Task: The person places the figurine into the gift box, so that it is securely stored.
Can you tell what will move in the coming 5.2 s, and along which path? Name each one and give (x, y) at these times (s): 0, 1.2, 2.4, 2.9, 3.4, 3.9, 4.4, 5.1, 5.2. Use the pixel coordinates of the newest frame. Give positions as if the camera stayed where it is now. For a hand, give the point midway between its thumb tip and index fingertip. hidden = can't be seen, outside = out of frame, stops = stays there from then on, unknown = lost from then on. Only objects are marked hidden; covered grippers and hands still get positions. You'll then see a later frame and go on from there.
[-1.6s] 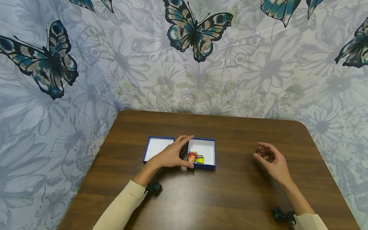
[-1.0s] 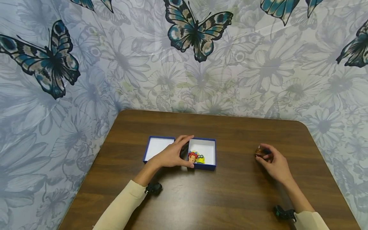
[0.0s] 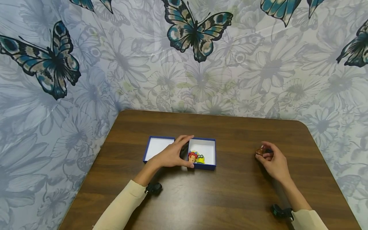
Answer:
small brown and white figurine: (261, 151) (258, 149) (253, 149) (249, 150) (245, 151) (239, 151) (235, 152) (228, 152) (226, 153)
right hand: (254, 149) (251, 149) (247, 150) (243, 152) (238, 152) (234, 152) (229, 152) (222, 154) (220, 154)

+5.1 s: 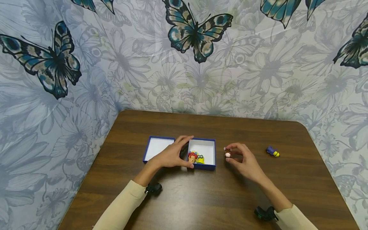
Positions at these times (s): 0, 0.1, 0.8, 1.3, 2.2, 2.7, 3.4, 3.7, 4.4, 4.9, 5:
small brown and white figurine: (228, 153) (226, 153) (217, 154) (213, 154) (209, 155) (209, 156) (207, 160) (208, 160) (211, 161) stops
right hand: (221, 154) (220, 154) (211, 154) (206, 155) (203, 155) (203, 158) (202, 161) (201, 160) (210, 151) (229, 150) (235, 150)

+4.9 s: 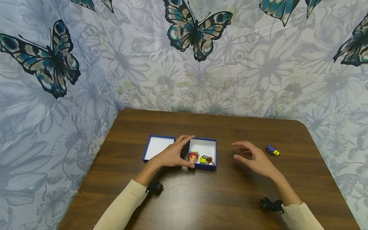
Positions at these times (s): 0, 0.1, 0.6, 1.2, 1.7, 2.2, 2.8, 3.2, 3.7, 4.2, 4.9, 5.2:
yellow minion figurine in dark blue outfit: (273, 151) (273, 151) (273, 151) (273, 151) (271, 149) (272, 150) (274, 145) (276, 142) (276, 141) (275, 138) (272, 139) (272, 138)
right hand: (229, 150) (234, 150) (256, 149) (270, 149) (265, 151) (267, 150) (269, 144) (272, 141) (267, 143) (270, 138) (267, 140) (267, 140)

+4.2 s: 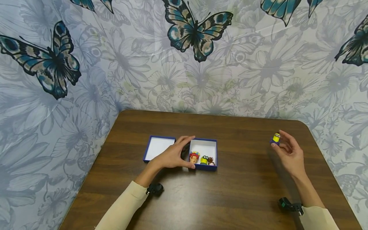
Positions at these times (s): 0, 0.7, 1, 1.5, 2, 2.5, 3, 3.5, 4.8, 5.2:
yellow minion figurine in dark blue outfit: (276, 139) (273, 140) (273, 140) (270, 140) (263, 141) (255, 142) (246, 142) (238, 144) (216, 143) (212, 145)
right hand: (271, 139) (268, 141) (268, 141) (265, 141) (258, 141) (250, 141) (241, 142) (234, 143) (212, 143) (207, 144)

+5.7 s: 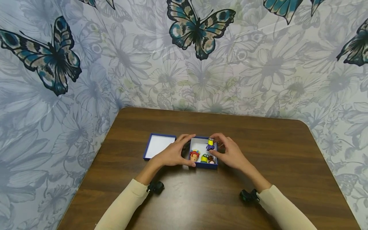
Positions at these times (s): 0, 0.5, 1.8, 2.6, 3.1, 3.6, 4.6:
left hand: (191, 149) (191, 149) (192, 149) (192, 148) (187, 148) (168, 144) (149, 146)
right hand: (205, 145) (204, 146) (201, 149) (207, 147) (202, 144) (182, 143) (162, 148)

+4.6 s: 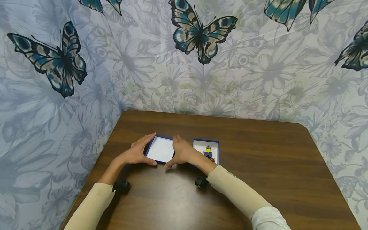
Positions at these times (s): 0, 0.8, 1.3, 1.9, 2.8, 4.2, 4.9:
blue gift box lid with white interior: (161, 149) (160, 149) (166, 144) (190, 145) (208, 149) (216, 135) (213, 135)
left hand: (151, 147) (149, 147) (154, 144) (174, 146) (189, 143) (194, 141) (193, 135)
right hand: (164, 150) (164, 147) (172, 142) (198, 143) (217, 146) (222, 138) (225, 131)

